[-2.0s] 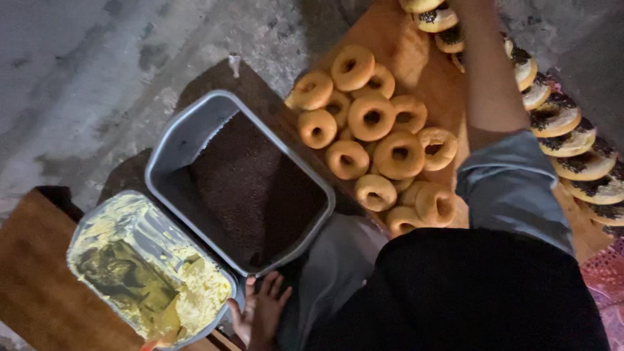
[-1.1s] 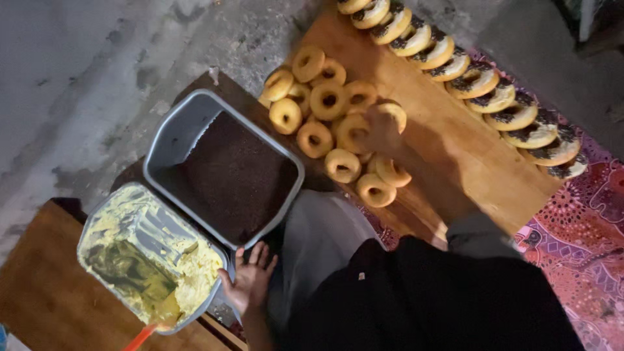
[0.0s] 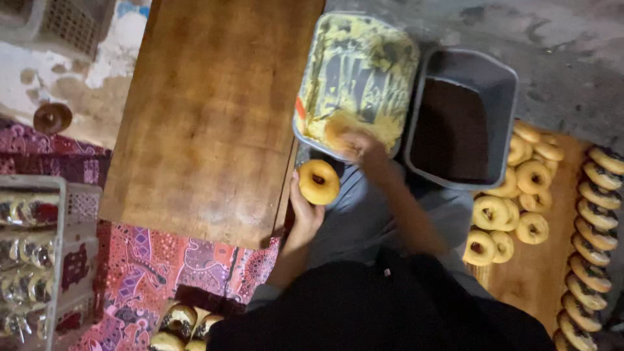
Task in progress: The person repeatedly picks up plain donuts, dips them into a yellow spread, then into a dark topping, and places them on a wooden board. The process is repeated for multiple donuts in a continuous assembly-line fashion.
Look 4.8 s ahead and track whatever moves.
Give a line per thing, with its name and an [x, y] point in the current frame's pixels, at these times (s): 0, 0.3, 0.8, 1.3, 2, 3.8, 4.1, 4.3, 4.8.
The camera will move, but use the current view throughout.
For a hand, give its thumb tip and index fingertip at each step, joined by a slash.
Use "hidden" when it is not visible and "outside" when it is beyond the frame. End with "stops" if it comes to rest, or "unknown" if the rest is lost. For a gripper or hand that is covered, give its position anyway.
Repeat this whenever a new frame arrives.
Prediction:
ring donut: [341, 133] [331, 116] [319, 141] [374, 176] [413, 182] outside outside stops
ring donut: [319, 181] [302, 163] [308, 167] [356, 172] [367, 183] [393, 181] [411, 228] [444, 198] [468, 158]
left hand: [293, 175]/[309, 165] [279, 167]/[297, 155] [282, 165]/[301, 154] [353, 186]/[353, 164] [348, 179]/[370, 172] [404, 180]/[412, 173] [416, 199]/[426, 204] [409, 194]/[421, 200] [399, 190]/[415, 196]
right hand: [341, 153]/[343, 140] [334, 131]/[332, 122] [331, 156]/[320, 145] [370, 195]/[375, 175] [404, 205]/[404, 191] outside [486, 244]/[475, 235] [467, 184]/[454, 177] [482, 161]/[476, 147]

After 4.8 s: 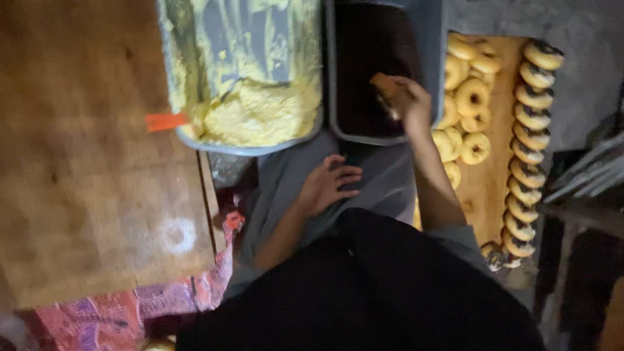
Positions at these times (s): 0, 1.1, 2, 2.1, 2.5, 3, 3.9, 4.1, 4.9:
ring donut: [388, 95] [505, 213] [507, 230] stops
ring donut: [421, 164] [421, 164] [450, 164] [418, 172] [272, 175] [231, 90] [219, 116] [211, 123] [247, 167]
ring donut: [451, 175] [451, 175] [476, 158] [421, 155] [247, 161] [176, 152] [220, 159] [220, 160] [220, 184]
left hand: [325, 159]/[343, 160] [324, 126]/[339, 128] [340, 161]/[358, 157] [346, 166]/[363, 157] [239, 170]/[251, 150] [200, 157]/[182, 151] [195, 169]/[210, 142] [192, 170]/[208, 143] [220, 204]/[220, 166]
right hand: [401, 103]/[392, 85] [527, 227]/[531, 223] [455, 166]/[475, 158] [427, 172]/[444, 155] [284, 188]/[280, 165] [244, 92]/[236, 74] [238, 150]/[224, 137] [233, 146]/[216, 132] [268, 170]/[260, 130]

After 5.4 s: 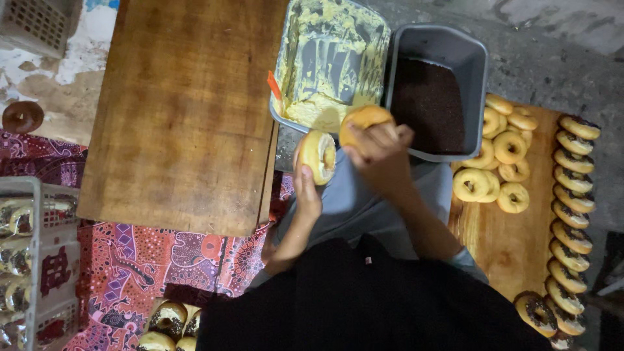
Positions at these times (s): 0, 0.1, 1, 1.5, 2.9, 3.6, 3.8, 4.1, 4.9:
ring donut: [366, 128] [365, 141] [353, 158] [421, 134] [550, 302] stops
ring donut: [317, 157] [316, 160] [326, 164] [365, 191] [391, 224] [420, 154] [450, 183] [510, 254] [544, 278]
ring donut: [513, 198] [513, 198] [513, 198] [513, 198] [513, 198] [513, 198] [513, 198] [513, 198] [525, 209]
left hand: [301, 168]/[307, 142] [295, 164]/[312, 144] [310, 158]/[333, 151] [346, 176]/[366, 173] [403, 193]/[411, 196] [357, 176]/[372, 173] [351, 166]/[368, 165] [340, 153]/[359, 155] [349, 162]/[368, 164]
right hand: [345, 158]/[350, 134] [342, 163]/[349, 137] [348, 181]/[353, 157] [424, 136]/[425, 122] [432, 212]/[420, 202] [437, 154]/[435, 149] [482, 183]/[474, 172] [534, 270]/[542, 267] [542, 207]/[547, 205]

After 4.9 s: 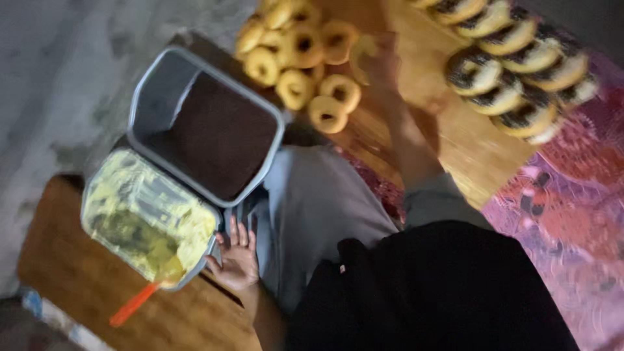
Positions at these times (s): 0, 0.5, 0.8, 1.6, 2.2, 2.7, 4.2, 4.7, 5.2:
ring donut: [365, 59] [271, 160] [239, 261] [123, 244] [138, 287] [158, 291] [186, 269] [201, 152] [247, 141]
ring donut: [327, 114] [274, 166] [239, 273] [187, 286] [191, 267] [181, 276] [188, 265] [230, 234] [244, 227]
left hand: [203, 257]/[217, 236] [214, 276]/[206, 266] [214, 306]/[202, 302] [162, 326]/[159, 303] [165, 306]/[164, 282] [160, 314]/[157, 289] [161, 302]/[168, 267] [197, 264]/[201, 239] [211, 253]/[217, 231]
right hand: [362, 52]/[366, 41] [271, 173]/[267, 142] [223, 244]/[225, 253] [130, 255]/[120, 247] [142, 302]/[125, 299] [168, 307]/[144, 307] [182, 289]/[155, 282] [182, 181]/[177, 176] [230, 139]/[220, 139]

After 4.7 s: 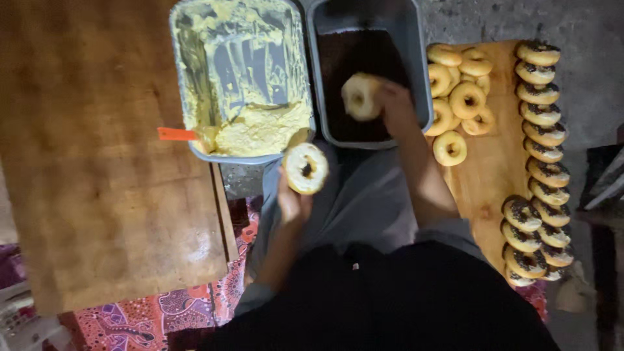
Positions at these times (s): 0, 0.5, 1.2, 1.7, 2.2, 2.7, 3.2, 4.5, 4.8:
ring donut: [362, 97] [385, 120] [548, 196] [533, 189] stops
ring donut: [305, 169] [319, 168] [370, 164] [398, 157] [378, 107] [516, 166] [543, 170] [518, 174] [518, 174]
ring donut: [467, 100] [467, 100] [467, 100] [467, 100] [467, 100] [467, 100] [467, 100] [288, 160] [250, 108]
ring donut: [476, 66] [476, 66] [476, 66] [476, 66] [476, 66] [476, 66] [476, 66] [279, 168] [260, 173]
left hand: [281, 168]/[298, 153] [293, 170]/[311, 158] [311, 158]/[327, 147] [341, 162]/[357, 162] [323, 163]/[344, 161] [310, 152]/[332, 148] [325, 148]/[343, 145] [244, 181]/[268, 158] [207, 190]/[222, 171]
right hand: [356, 105]/[347, 97] [406, 113]/[394, 105] [568, 210]/[572, 205] [413, 149]/[393, 140] [385, 111]/[380, 107] [527, 184]/[531, 173] [554, 164]/[553, 157] [293, 176]/[291, 154] [254, 125]/[247, 111]

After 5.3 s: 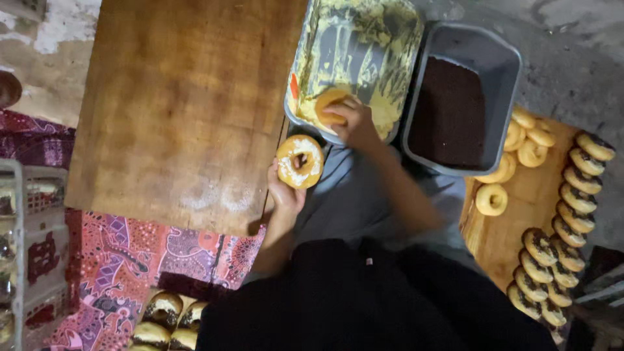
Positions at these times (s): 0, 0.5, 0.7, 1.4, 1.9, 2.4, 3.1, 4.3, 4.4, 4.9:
ring donut: [334, 107] [320, 163] [312, 163] [323, 161] [366, 142] [351, 157] [422, 140] [573, 234] stops
ring donut: [299, 162] [298, 154] [296, 166] [304, 170] [320, 157] [321, 171] [362, 196] [394, 221] [398, 225] [432, 143]
left hand: [274, 160]/[292, 149] [282, 157]/[302, 145] [283, 159]/[301, 146] [291, 164]/[306, 151] [304, 165]/[323, 148] [308, 168]/[327, 156] [354, 179]/[375, 178] [416, 197]/[425, 200] [425, 198]/[432, 197] [401, 167]/[416, 168]
right hand: [323, 133]/[320, 115] [332, 180]/[322, 159] [330, 183]/[318, 163] [341, 184]/[334, 157] [348, 173]/[359, 159] [356, 184]/[359, 163] [419, 150]/[422, 135] [533, 225]/[523, 221] [479, 212]/[460, 206] [445, 139]/[442, 133]

